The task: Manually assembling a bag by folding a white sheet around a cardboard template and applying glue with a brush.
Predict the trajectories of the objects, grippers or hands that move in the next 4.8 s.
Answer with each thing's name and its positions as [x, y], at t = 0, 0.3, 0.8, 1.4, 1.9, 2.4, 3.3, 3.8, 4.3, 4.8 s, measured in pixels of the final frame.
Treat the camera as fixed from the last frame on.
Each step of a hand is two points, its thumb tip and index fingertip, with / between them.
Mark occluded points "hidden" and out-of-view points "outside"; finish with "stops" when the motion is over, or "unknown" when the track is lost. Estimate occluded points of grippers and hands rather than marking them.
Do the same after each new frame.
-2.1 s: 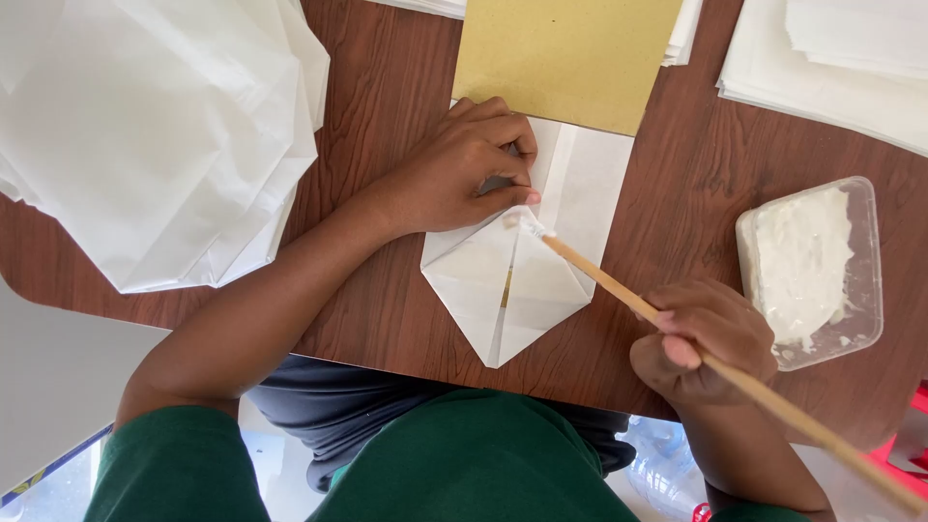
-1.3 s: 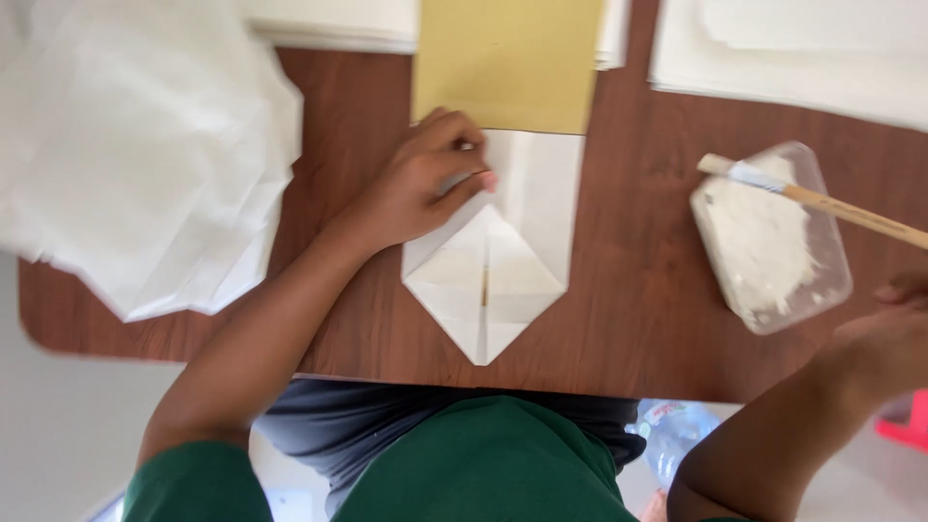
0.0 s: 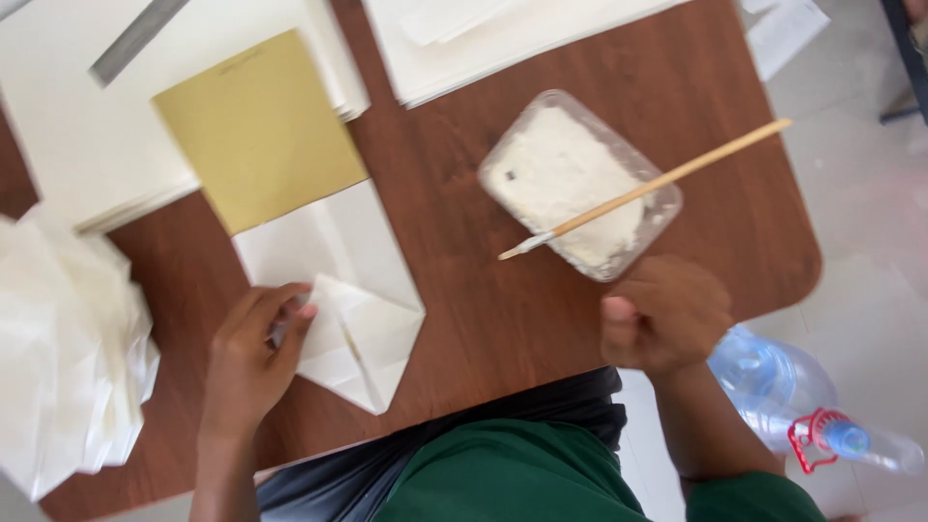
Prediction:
folded white paper bag: [336, 293] [363, 300] [360, 300] [361, 301] stops
left hand: [314, 309]/[308, 290] [321, 331]/[319, 314] [302, 348]/[307, 339] [306, 345]/[307, 353] [308, 342]/[303, 350] [297, 358]/[301, 360] [311, 357]/[298, 353] [312, 355]/[309, 349] [315, 361]/[328, 358] [337, 409]/[349, 363]
right hand: [603, 290]/[611, 304] [406, 312]/[403, 300] [360, 316]/[358, 306] [351, 314]/[365, 313] [361, 314]/[351, 315] [362, 321]/[351, 328] [364, 327]/[361, 324] [365, 328]/[360, 315] [371, 319]/[363, 332] [362, 332]/[374, 358]

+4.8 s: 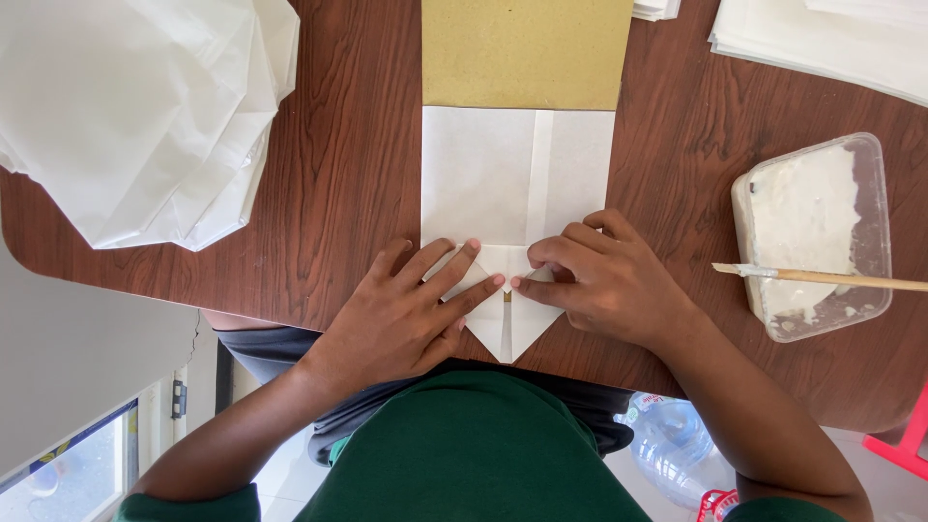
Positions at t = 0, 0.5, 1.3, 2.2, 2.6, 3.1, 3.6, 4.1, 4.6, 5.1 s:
left hand: [462, 320]/[500, 281] [477, 328]/[513, 280] [452, 296]/[459, 254] [459, 292]/[466, 242] [459, 293]/[463, 239] [457, 316]/[503, 288] [462, 320]/[501, 287] [462, 322]/[502, 286] [462, 321]/[501, 287] [434, 251]/[443, 209]
right hand: [541, 261]/[532, 292] [540, 288]/[522, 288] [547, 273]/[526, 269] [534, 264]/[522, 240] [551, 254]/[515, 255] [567, 263]/[530, 263] [548, 284]/[519, 286] [558, 276]/[523, 272] [567, 268]/[540, 281] [624, 231]/[583, 221]

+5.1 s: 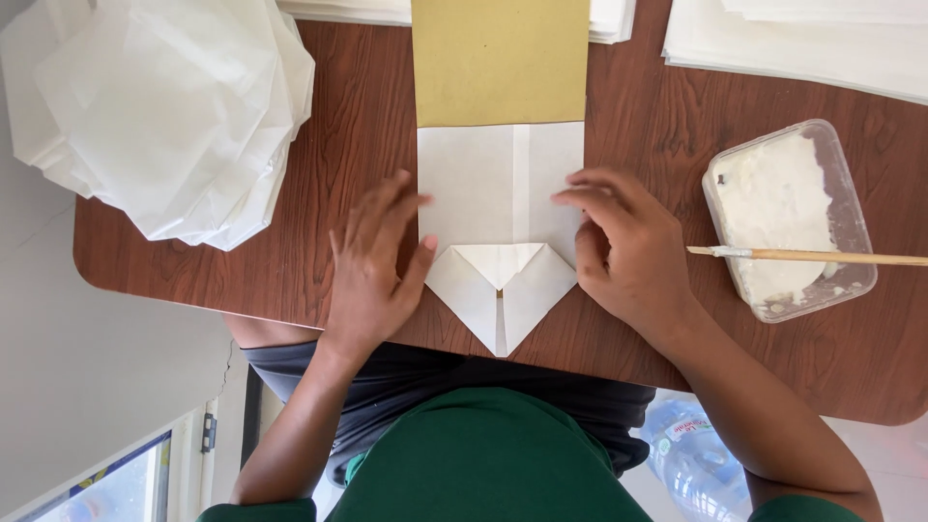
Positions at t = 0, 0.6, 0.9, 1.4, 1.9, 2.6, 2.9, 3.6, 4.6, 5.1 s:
folded white paper bag: [500, 232] [495, 235] [475, 259] [481, 160] [517, 206] [523, 229] [527, 225] [527, 221] [538, 206] [521, 214]
yellow cardboard template: [500, 46] [506, 41] [539, 76] [605, 1] [575, 31] [553, 74] [555, 84] [555, 84] [577, 89] [528, 91]
left hand: [427, 243]/[433, 205] [450, 208]/[420, 149] [432, 208]/[418, 159] [411, 252]/[441, 225] [444, 332]/[466, 286] [460, 308]/[473, 304] [475, 308]/[476, 305] [494, 280]/[488, 283] [493, 286]/[510, 252] [493, 291]/[511, 272]
right hand: [595, 215]/[555, 206] [564, 221]/[576, 186] [549, 229]/[559, 173] [556, 200]/[566, 154] [482, 336]/[491, 318] [515, 343]/[513, 333] [536, 316]/[540, 315] [527, 292]/[542, 305] [521, 283]/[537, 293] [534, 279]/[579, 280]

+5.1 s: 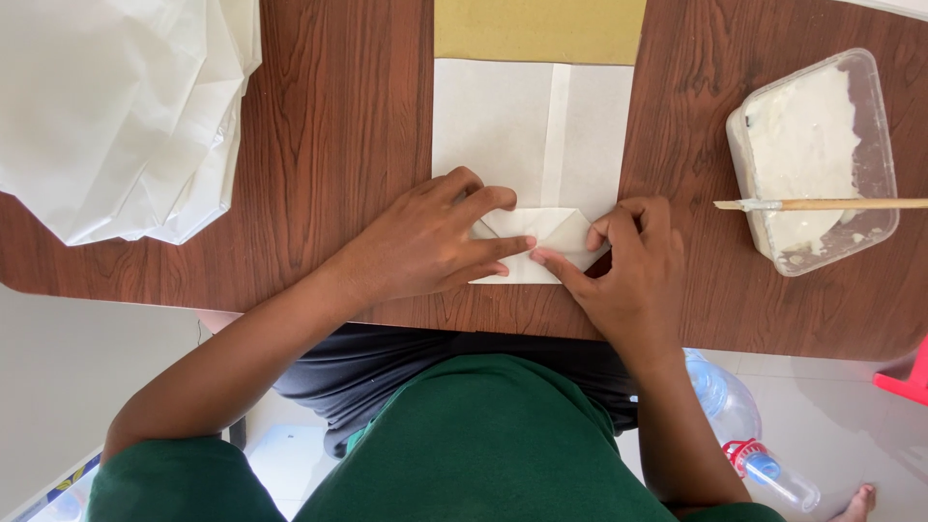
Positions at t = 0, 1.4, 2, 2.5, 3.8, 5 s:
wooden-handled glue brush: [867, 204] [867, 204] [867, 204] [867, 204] [867, 204] outside
folded white paper bag: [529, 174] [526, 174] [528, 175] [525, 175] [509, 165] [508, 159]
yellow cardboard template: [539, 20] outside outside outside outside outside
clear plastic tub of white glue: [812, 162] [812, 162] [812, 162] [812, 162] [812, 162] [781, 185]
left hand: [506, 267]/[524, 244] [491, 280]/[516, 252] [491, 282]/[515, 254] [488, 318]/[515, 245] [472, 219]/[459, 127] [711, 245]/[860, 111]
right hand: [546, 248]/[598, 247] [533, 264]/[588, 205] [537, 270]/[578, 209] [510, 308]/[546, 261] [526, 289]/[577, 219] outside

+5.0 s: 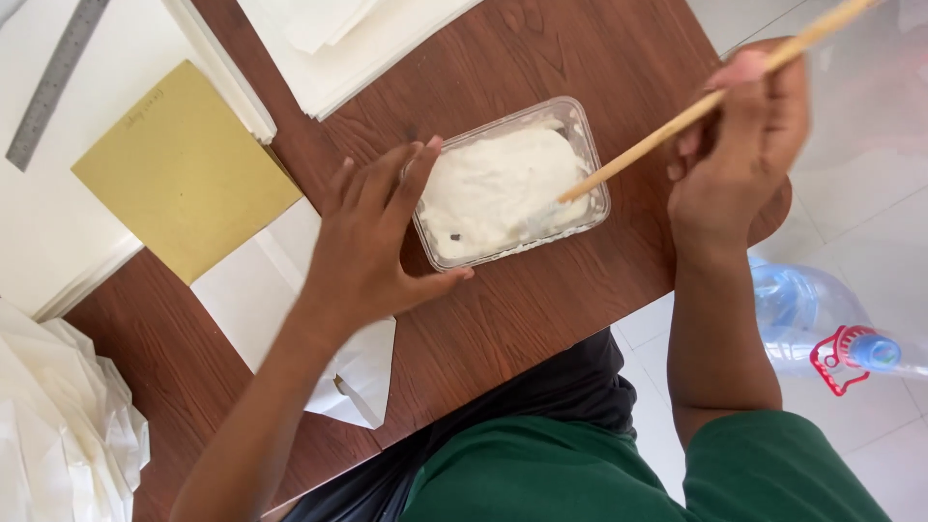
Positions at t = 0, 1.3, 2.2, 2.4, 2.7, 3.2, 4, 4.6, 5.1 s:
wooden-handled glue brush: [710, 101] [711, 165] [653, 198] [645, 202] [461, 364] [379, 464] [348, 482] [345, 487] [352, 489]
clear plastic tub of white glue: [508, 184] [496, 200] [499, 184] stops
left hand: [469, 281]/[435, 147] [480, 295]/[422, 181] [241, 336]/[136, 312] [272, 350]/[156, 309] [312, 356]/[220, 288] [315, 349]/[240, 284] stops
right hand: [744, 65]/[718, 90] [832, 156]/[784, 155] unknown

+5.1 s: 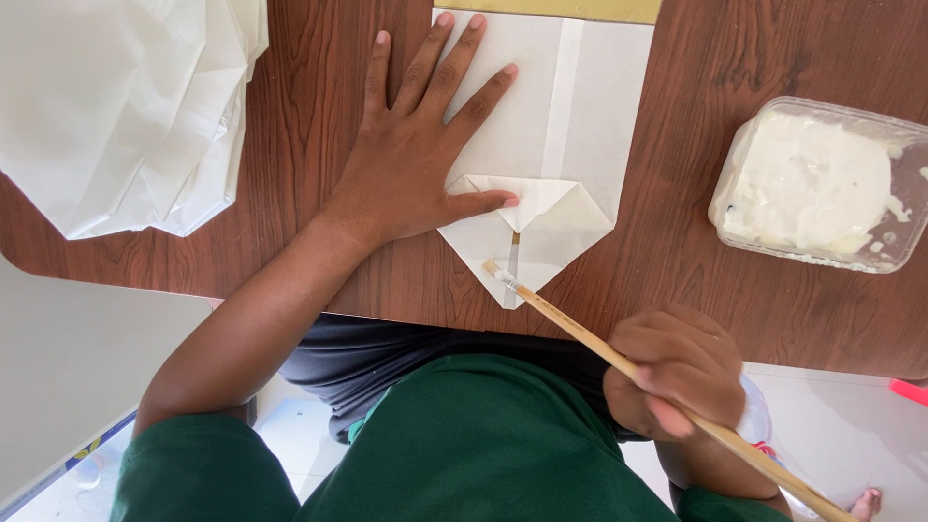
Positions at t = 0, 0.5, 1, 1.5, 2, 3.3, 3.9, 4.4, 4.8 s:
wooden-handled glue brush: [679, 403] [671, 407] [685, 422] [745, 367] [706, 419] [726, 426] [708, 420] [700, 414] [714, 422]
right hand: [679, 412]/[654, 382] [645, 409]/[624, 377] [715, 453]/[696, 431] [795, 376]/[769, 375] [744, 483]/[735, 421] [758, 452]/[723, 411] [730, 445]/[677, 398] [729, 455]/[686, 406] [746, 457]/[698, 409]

